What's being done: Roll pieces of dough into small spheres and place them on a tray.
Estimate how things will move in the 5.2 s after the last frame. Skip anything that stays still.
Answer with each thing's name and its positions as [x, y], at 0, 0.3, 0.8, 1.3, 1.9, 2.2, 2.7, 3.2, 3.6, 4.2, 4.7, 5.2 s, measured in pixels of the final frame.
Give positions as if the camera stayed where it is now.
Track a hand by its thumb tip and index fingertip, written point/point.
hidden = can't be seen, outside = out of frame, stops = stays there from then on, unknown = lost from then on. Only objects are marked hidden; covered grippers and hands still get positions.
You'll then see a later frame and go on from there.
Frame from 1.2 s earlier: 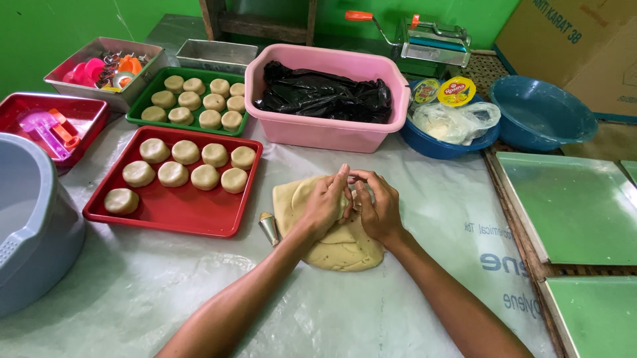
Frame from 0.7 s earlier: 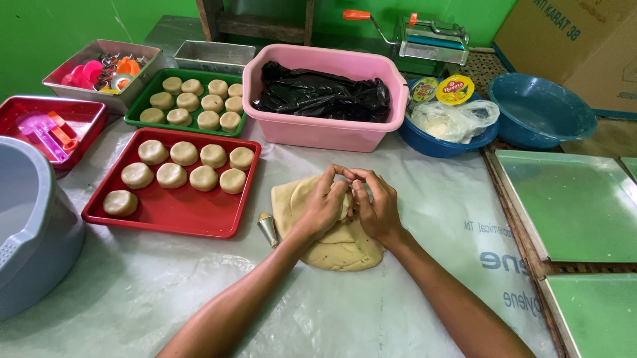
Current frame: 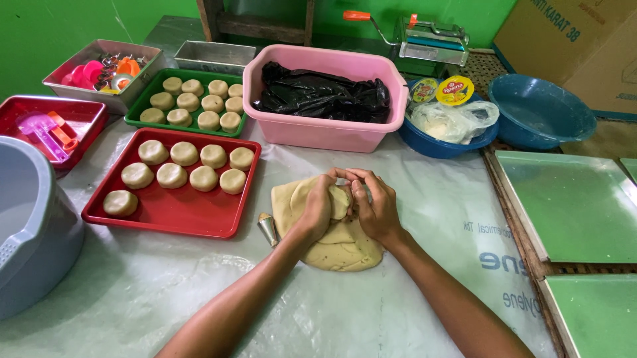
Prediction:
small piece of dough: [338, 201] [343, 203] hidden hidden [338, 190] [337, 193] [333, 204] [334, 206] [330, 199] [328, 194] [326, 189] [350, 192]
left hand: [334, 175]/[356, 175] [342, 185]/[352, 177] [315, 162]/[357, 168] [315, 157]/[355, 166] [335, 164]/[356, 166] [340, 180]/[344, 180] [342, 177]/[355, 184] [344, 172]/[338, 207] [336, 169]/[341, 194] [312, 151]/[361, 165] [278, 145]/[316, 119] [334, 194]/[349, 140]
right hand: [355, 181]/[346, 173] [357, 182]/[346, 173] [336, 190]/[333, 173] [357, 175]/[369, 208] [326, 200]/[328, 170] [329, 195]/[334, 172] [340, 195]/[340, 170] [344, 192]/[340, 172] [342, 192]/[336, 177] [339, 193]/[331, 176] [331, 171]/[326, 130] [361, 153]/[348, 120]

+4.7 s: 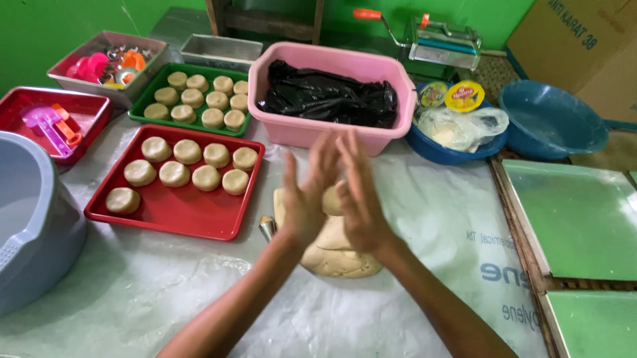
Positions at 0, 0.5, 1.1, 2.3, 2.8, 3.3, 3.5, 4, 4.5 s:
small piece of dough: [333, 200] [358, 206] [377, 194] [381, 203] [379, 208] [372, 196] [375, 202] [375, 188] [347, 180]
left hand: [287, 154]/[327, 127] [342, 209]/[359, 151] [375, 192]/[378, 134] [399, 236]/[376, 159] [410, 243]/[378, 161] [387, 209]/[355, 151] [398, 210]/[376, 143] [396, 199]/[385, 181] [365, 169]/[362, 188]
right hand: [340, 184]/[336, 140] [371, 166]/[359, 131] [399, 153]/[388, 116] [404, 156]/[383, 134] [399, 162]/[368, 145] [417, 154]/[375, 129] [382, 163]/[353, 148] [435, 146]/[396, 120] [336, 199]/[357, 148]

